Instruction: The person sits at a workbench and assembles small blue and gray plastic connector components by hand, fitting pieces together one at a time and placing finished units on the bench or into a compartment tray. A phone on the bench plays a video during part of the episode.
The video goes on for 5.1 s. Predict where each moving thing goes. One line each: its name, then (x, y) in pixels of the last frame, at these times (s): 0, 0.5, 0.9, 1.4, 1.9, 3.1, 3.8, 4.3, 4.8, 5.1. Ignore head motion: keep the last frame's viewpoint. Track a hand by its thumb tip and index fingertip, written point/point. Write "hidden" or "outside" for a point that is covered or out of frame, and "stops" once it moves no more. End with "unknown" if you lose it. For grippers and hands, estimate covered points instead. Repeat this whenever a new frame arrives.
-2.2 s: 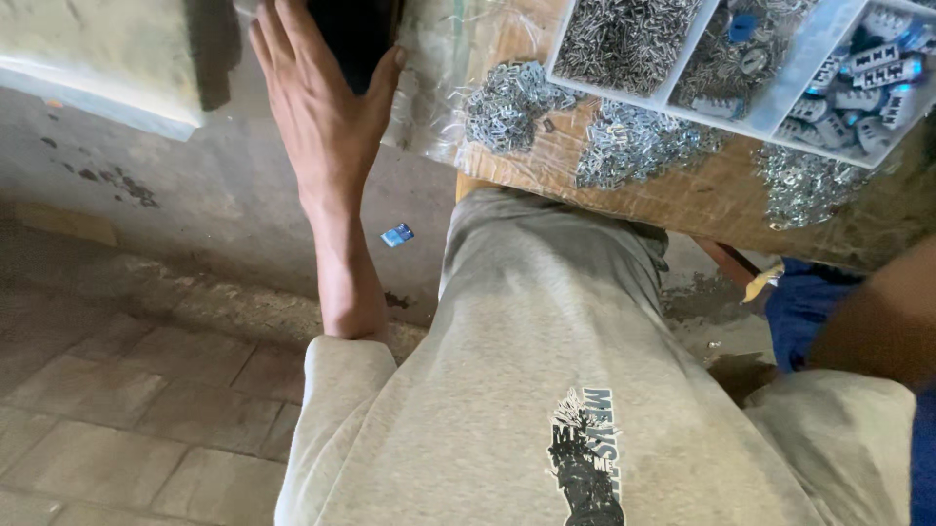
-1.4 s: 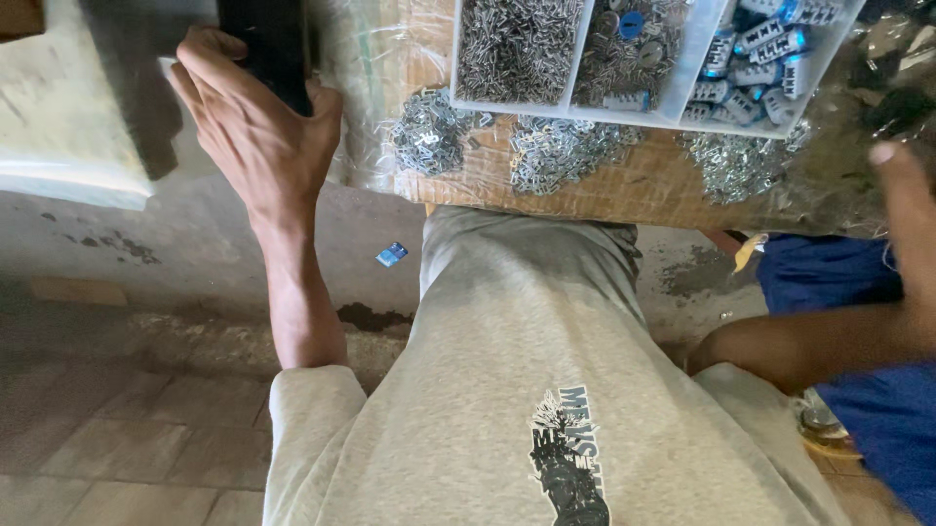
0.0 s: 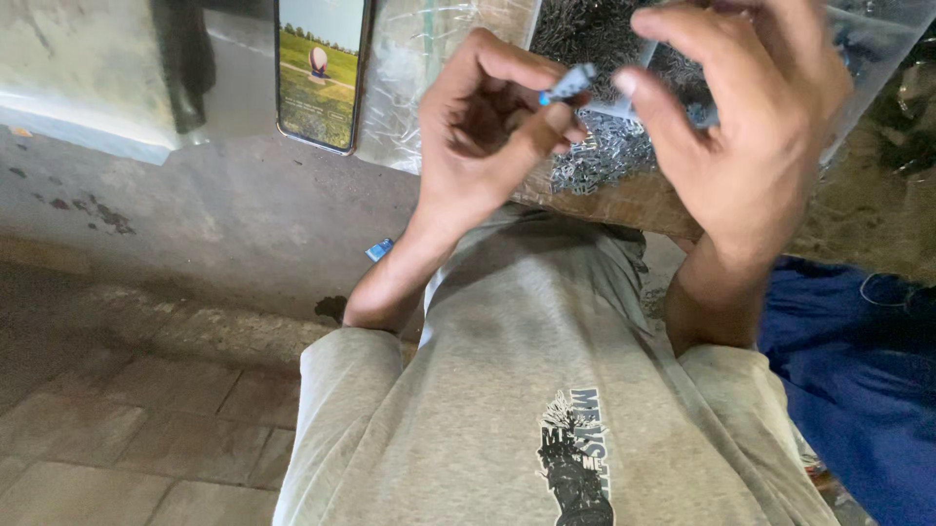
gray slotted cylinder with blue cap: (567, 85) (538, 63) (570, 71) (582, 83) (588, 83) (585, 97) (565, 78) (573, 76) (586, 79) (586, 80)
left hand: (566, 111)/(547, 84) (533, 79)/(522, 44) (558, 81)/(557, 47) (568, 101)/(572, 59) (584, 106)/(581, 74) (572, 111)/(570, 76) (548, 87)/(553, 59) (559, 87)/(560, 56) (578, 90)/(581, 51) (577, 91)/(579, 57)
right hand: (645, 92)/(663, 60) (647, 46)/(643, 18) (616, 66)/(622, 64) (608, 73)/(618, 73) (612, 86)/(625, 90) (604, 88)/(620, 85) (629, 70)/(633, 46) (638, 49)/(640, 27) (610, 85)/(615, 73) (626, 95)/(622, 79)

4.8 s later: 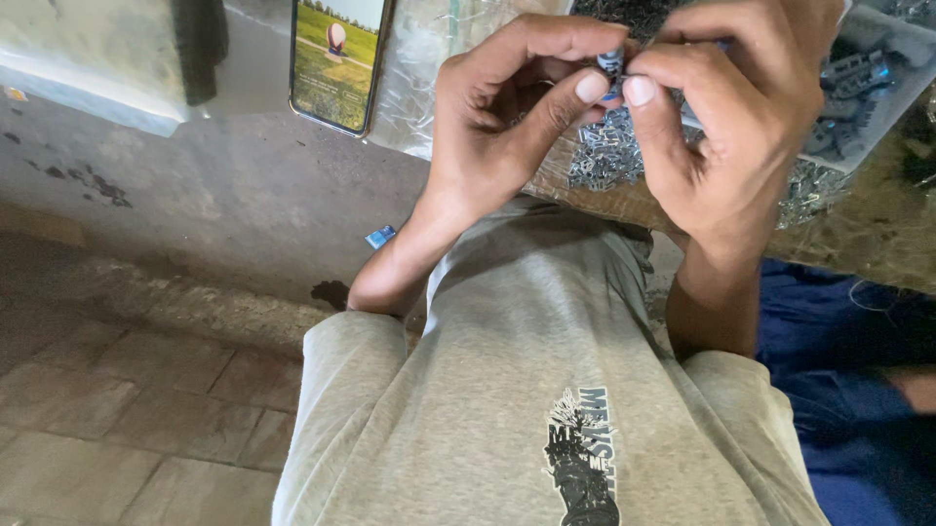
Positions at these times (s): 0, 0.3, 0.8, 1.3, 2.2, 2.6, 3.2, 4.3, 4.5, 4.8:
gray slotted cylinder with blue cap: (610, 73) (609, 74) (609, 79) (590, 70) (613, 67) (607, 70) (572, 50) (614, 74) (611, 75) (611, 97)
left hand: (601, 84)/(607, 44) (599, 85)/(604, 50) (592, 91)/(597, 55) (572, 80)/(571, 49) (596, 85)/(597, 48) (592, 84)/(591, 48) (557, 63)/(553, 34) (598, 84)/(600, 51) (599, 83)/(601, 50) (599, 101)/(607, 70)
right hand: (633, 81)/(639, 68) (648, 92)/(646, 76) (641, 78)/(645, 80) (655, 71)/(657, 51) (645, 76)/(651, 74) (646, 90)/(641, 80) (653, 57)/(662, 37) (647, 73)/(654, 73) (649, 80)/(653, 75) (650, 78)/(683, 69)

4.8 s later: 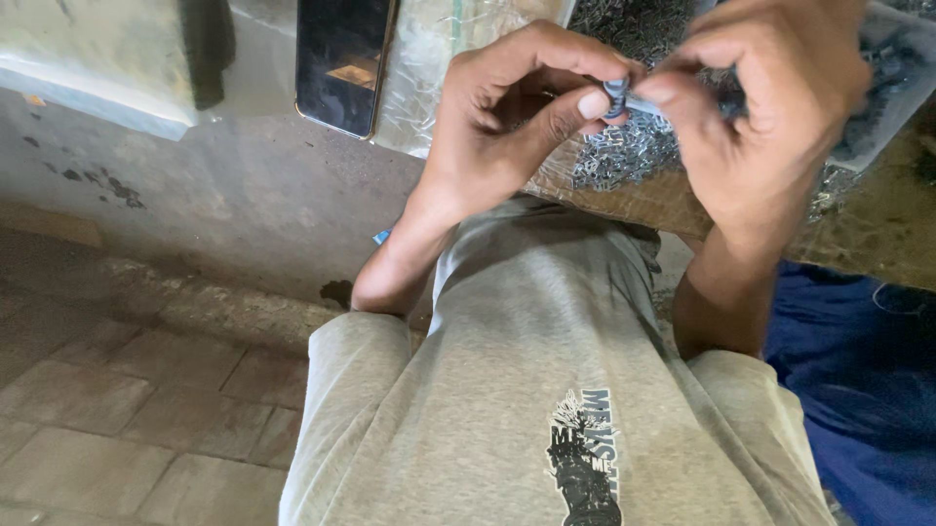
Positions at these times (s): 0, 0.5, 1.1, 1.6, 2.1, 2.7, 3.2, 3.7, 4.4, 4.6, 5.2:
gray slotted cylinder with blue cap: (616, 96) (539, 120) (596, 207) (612, 231) (629, 242) (643, 259) (639, 282) (634, 246) (627, 247) (623, 237) (605, 228)
left hand: (604, 100)/(612, 69) (523, 128)/(519, 95) (582, 209)/(587, 179) (598, 232)/(610, 206) (614, 244)/(634, 214) (635, 267)/(654, 242) (632, 299)/(651, 281) (627, 259)/(646, 234) (613, 252)/(634, 226) (614, 251)/(631, 224) (598, 239)/(613, 213)
right hand: (655, 77)/(690, 67) (935, 203)/outside (726, 245)/(746, 228) (658, 247)/(676, 231) (646, 250)/(669, 266) (633, 289)/(662, 312) (626, 308)/(656, 313) (666, 236)/(725, 200) (629, 254)/(651, 258) (625, 250)/(653, 268) (617, 243)/(630, 229)

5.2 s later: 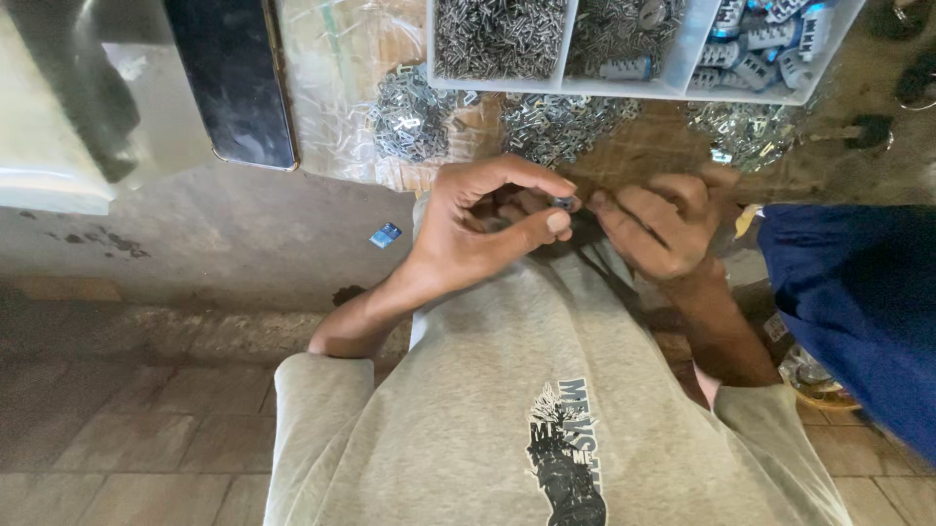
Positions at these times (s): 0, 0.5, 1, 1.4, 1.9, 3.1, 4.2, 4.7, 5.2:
gray slotted cylinder with blue cap: (562, 206) (573, 214) (459, 183) (455, 193) (489, 192) (457, 191) (483, 193) (521, 206) (480, 188)
left hand: (558, 219)/(566, 189) (566, 222)/(577, 195) (456, 183)/(449, 156) (450, 198)/(441, 169) (483, 198)/(480, 168) (450, 189)/(445, 168) (478, 199)/(475, 172) (516, 221)/(518, 204) (472, 196)/(463, 168)
right hand: (589, 211)/(596, 196) (569, 221)/(598, 237) (493, 222)/(506, 149) (506, 192)/(506, 172) (516, 202)/(514, 189) (514, 170)/(526, 134) (516, 211)/(512, 194) (525, 223)/(538, 216) (522, 195)/(519, 186)

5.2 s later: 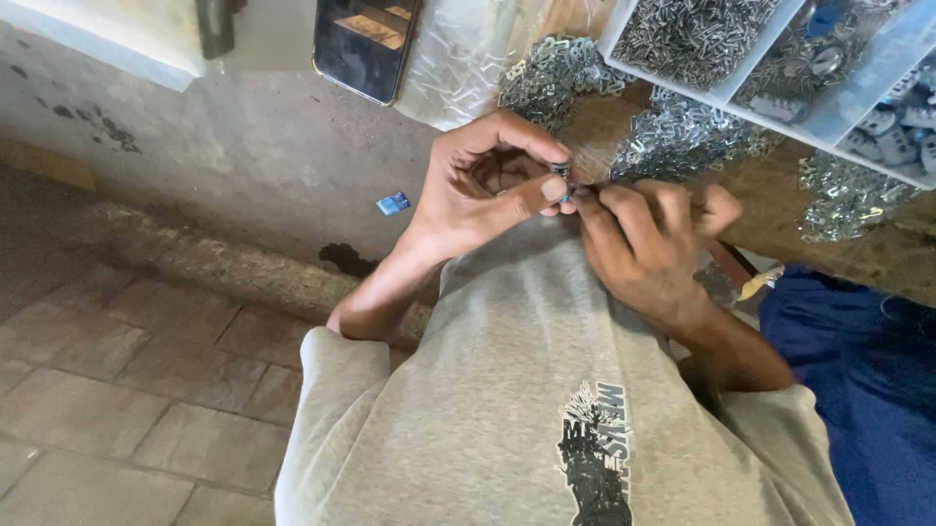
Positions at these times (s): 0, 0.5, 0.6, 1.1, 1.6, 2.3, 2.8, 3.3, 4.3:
gray slotted cylinder with blue cap: (562, 181) (596, 211) (596, 209) (613, 231) (603, 227) (634, 248) (658, 243) hidden hidden
left hand: (551, 186)/(552, 156) (584, 211)/(599, 185) (587, 211)/(602, 186) (600, 246)/(624, 211) (597, 245)/(605, 216) (620, 255)/(649, 229) (613, 242)/(616, 203) (635, 186)/(637, 160) (877, 107)/(929, 40)
right hand: (584, 201)/(586, 191) (600, 212)/(622, 205) (596, 212)/(617, 205) (857, 252)/(863, 231) outside (634, 251)/(678, 211) (734, 308)/(698, 274) outside (903, 108)/outside

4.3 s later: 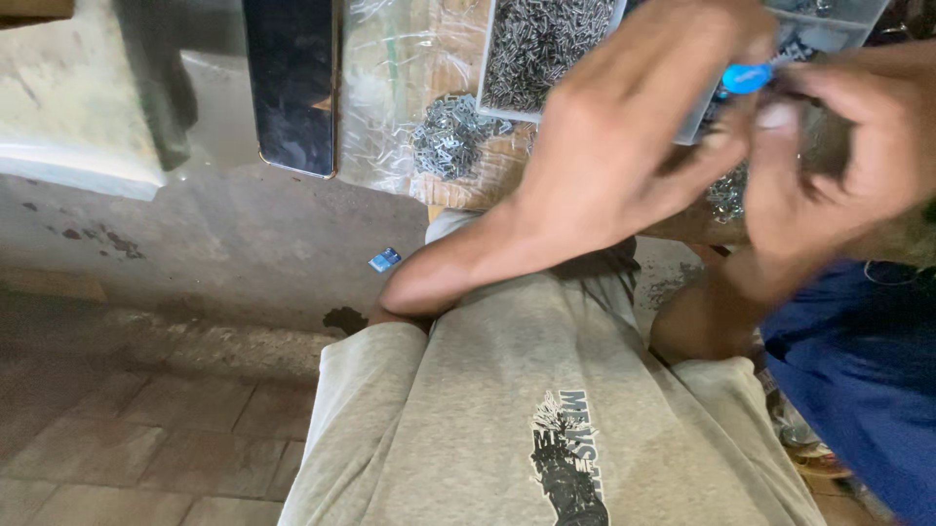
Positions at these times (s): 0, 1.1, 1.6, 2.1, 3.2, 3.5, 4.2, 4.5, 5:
gray slotted cylinder with blue cap: (747, 79) (549, 72) (569, 94) (571, 96) (571, 94) (564, 92) (565, 92) (547, 77) (550, 81)
left hand: (725, 103)/(733, 46) (546, 101)/(538, 51) (556, 110)/(557, 66) (558, 110)/(560, 73) (559, 113)/(562, 79) (549, 106)/(549, 70) (552, 105)/(551, 63) (538, 86)/(534, 51) (540, 88)/(537, 50)
right hand: (765, 96)/(790, 75) (593, 68)/(611, 66) (586, 77)/(604, 77) (583, 73)/(604, 75) (571, 88)/(590, 79) (594, 77)/(598, 77) (573, 84)/(593, 91) (603, 53)/(607, 37) (603, 48)/(622, 45)

